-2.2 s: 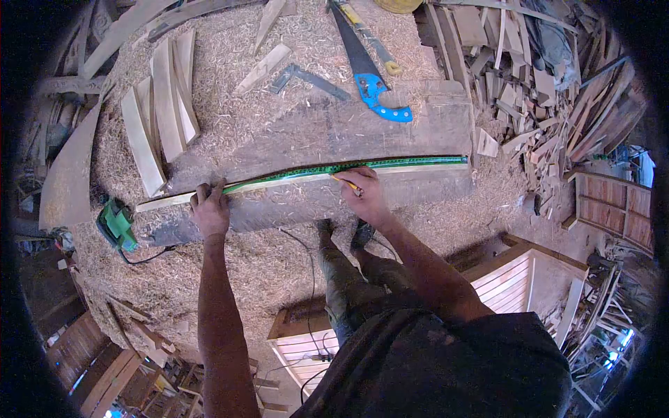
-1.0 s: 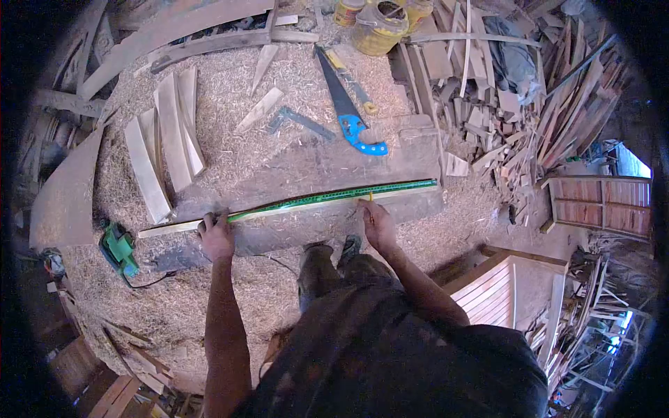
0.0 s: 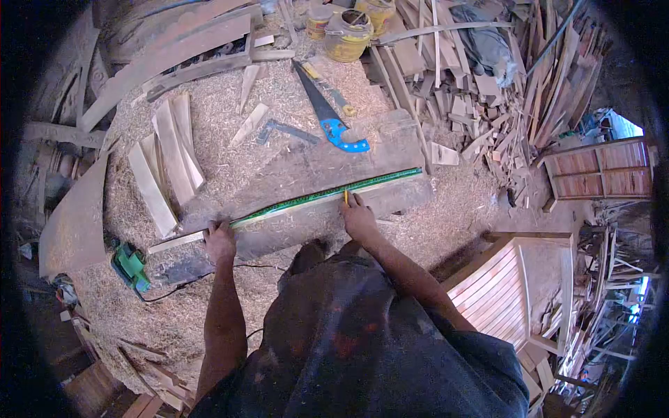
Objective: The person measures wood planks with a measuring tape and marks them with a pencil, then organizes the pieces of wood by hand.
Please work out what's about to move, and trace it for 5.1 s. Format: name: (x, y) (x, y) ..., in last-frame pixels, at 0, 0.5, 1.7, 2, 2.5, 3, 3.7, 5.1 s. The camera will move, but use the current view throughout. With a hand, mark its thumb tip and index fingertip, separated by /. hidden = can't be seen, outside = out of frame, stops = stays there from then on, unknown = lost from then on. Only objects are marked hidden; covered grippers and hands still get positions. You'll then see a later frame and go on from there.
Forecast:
green measuring tape: (318, 195) (318, 195) (330, 192) (332, 192) (337, 189) (336, 188) (334, 190) (331, 191)
yellow pencil: (346, 196) (345, 199) (359, 197) (413, 190) (438, 175) (437, 169) (433, 174) (409, 176)
left hand: (230, 231)/(228, 219) (230, 229)/(229, 217) (248, 223)/(248, 213) stops
right hand: (348, 216)/(345, 205) (346, 217)/(342, 206) (356, 215)/(353, 200) (397, 196)/(401, 192) (419, 174)/(426, 174) (413, 173)/(426, 172) (402, 176)/(427, 172) (374, 183)/(398, 180)

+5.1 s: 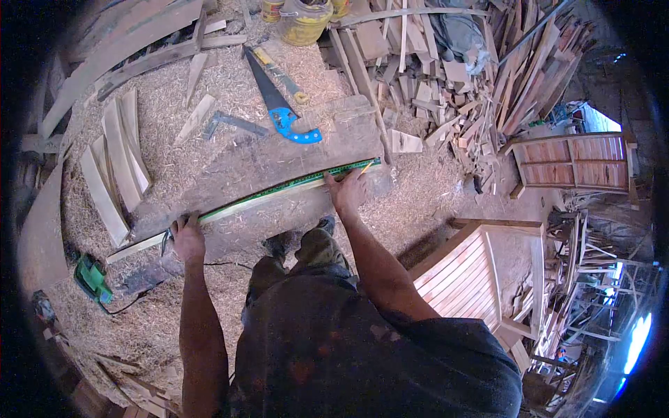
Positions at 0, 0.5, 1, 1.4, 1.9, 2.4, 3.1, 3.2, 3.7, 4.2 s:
yellow pencil: (366, 168) (346, 170) (346, 170) (346, 170) (331, 172) (330, 171) (330, 172) (330, 172) (326, 172) (312, 174)
right hand: (328, 176)/(354, 172) (311, 182)/(334, 176) (311, 182)/(334, 175) (311, 181)/(334, 175) (296, 187)/(319, 178) (296, 185)/(320, 177) (294, 185)/(319, 178) (296, 185)/(319, 177) (293, 186)/(315, 177) (277, 191)/(303, 180)

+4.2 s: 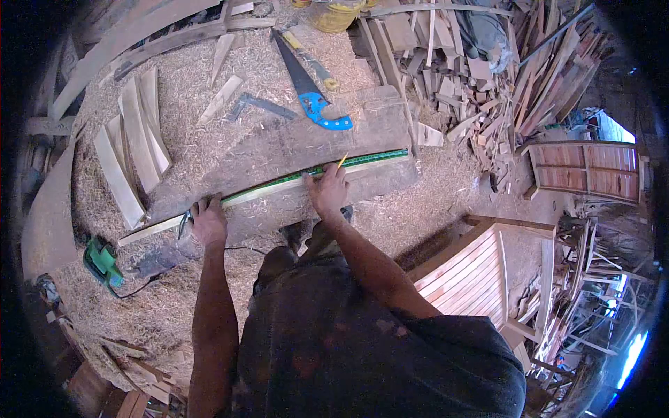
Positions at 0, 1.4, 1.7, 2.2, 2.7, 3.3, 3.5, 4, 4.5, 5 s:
yellow pencil: (342, 161) (326, 163) (328, 176) (322, 181) (316, 186) (300, 193) (304, 193) (297, 197) (293, 197) (288, 197)
right hand: (305, 176)/(331, 167) (296, 179)/(311, 171) (310, 181)/(318, 172) (307, 180)/(308, 177) (312, 184)/(314, 179) (297, 196)/(295, 182) (302, 197)/(300, 182) (293, 197)/(292, 184) (291, 198)/(288, 187) (287, 200)/(285, 188)

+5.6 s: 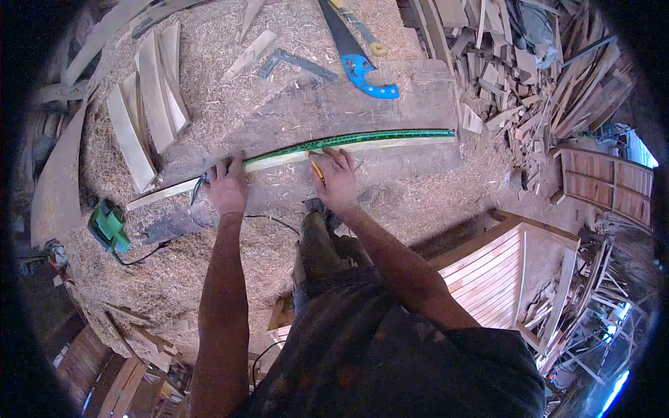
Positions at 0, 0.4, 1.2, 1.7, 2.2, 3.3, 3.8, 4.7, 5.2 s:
yellow pencil: (317, 168) (311, 169) (306, 169) (306, 169) (301, 171) (291, 172) stops
right hand: (314, 171)/(313, 156) (309, 171)/(308, 156) (302, 172)/(302, 156) (304, 172)/(302, 156) (299, 174)/(296, 158) (289, 174)/(287, 159) stops

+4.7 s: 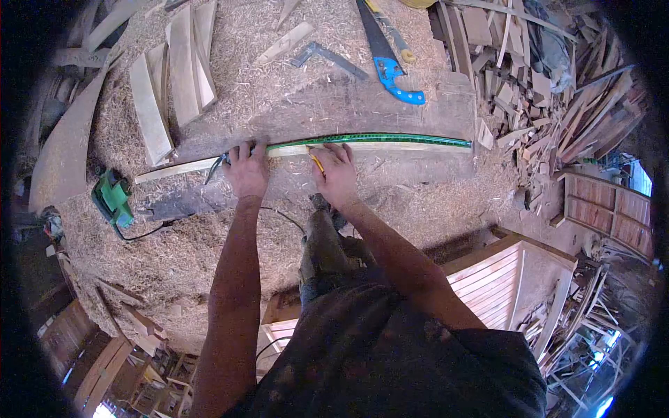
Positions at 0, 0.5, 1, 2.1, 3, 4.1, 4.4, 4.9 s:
green measuring tape: (351, 138) (351, 138) (353, 137) (349, 136) (339, 137) stops
yellow pencil: (317, 162) (316, 161) (317, 160) (333, 144) (333, 154) (316, 151) stops
left hand: (264, 156)/(264, 139) (262, 155)/(263, 139) (262, 157)/(263, 138) (244, 156)/(248, 135) (233, 164)/(236, 142) stops
right hand: (315, 165)/(313, 150) (315, 163)/(313, 149) (315, 163)/(312, 148) (333, 169)/(330, 149) (326, 162)/(329, 147) (310, 171)/(313, 156) stops

